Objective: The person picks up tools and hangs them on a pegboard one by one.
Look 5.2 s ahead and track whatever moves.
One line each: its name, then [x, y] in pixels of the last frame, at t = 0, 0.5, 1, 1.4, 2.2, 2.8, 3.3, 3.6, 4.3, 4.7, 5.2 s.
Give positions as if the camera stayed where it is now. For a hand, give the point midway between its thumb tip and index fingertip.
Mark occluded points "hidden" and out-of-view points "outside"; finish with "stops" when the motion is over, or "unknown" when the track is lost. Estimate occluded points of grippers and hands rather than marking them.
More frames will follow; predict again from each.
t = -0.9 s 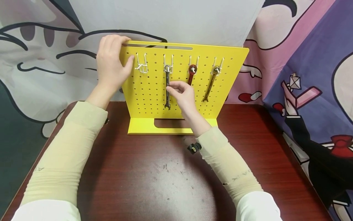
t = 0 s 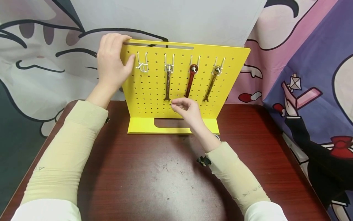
light blue scissors: hidden hidden [218, 148] [218, 148] [218, 148] [219, 148] [219, 148] [219, 148] [218, 147] [212, 139] [199, 129]
right hand: [171, 104] [184, 120] [200, 133] [211, 139] [220, 148] [220, 151] [221, 152] [221, 152] [221, 150] [214, 142] [201, 132]

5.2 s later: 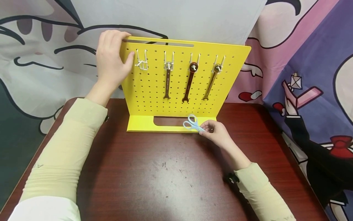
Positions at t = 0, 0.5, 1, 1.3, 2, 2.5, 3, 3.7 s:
light blue scissors: [198, 128] [182, 114] [164, 97] [154, 84] [152, 77] [147, 79] [144, 76] [144, 76]
right hand: [200, 131] [183, 118] [165, 100] [156, 89] [153, 81] [146, 83] [146, 85] [163, 99]

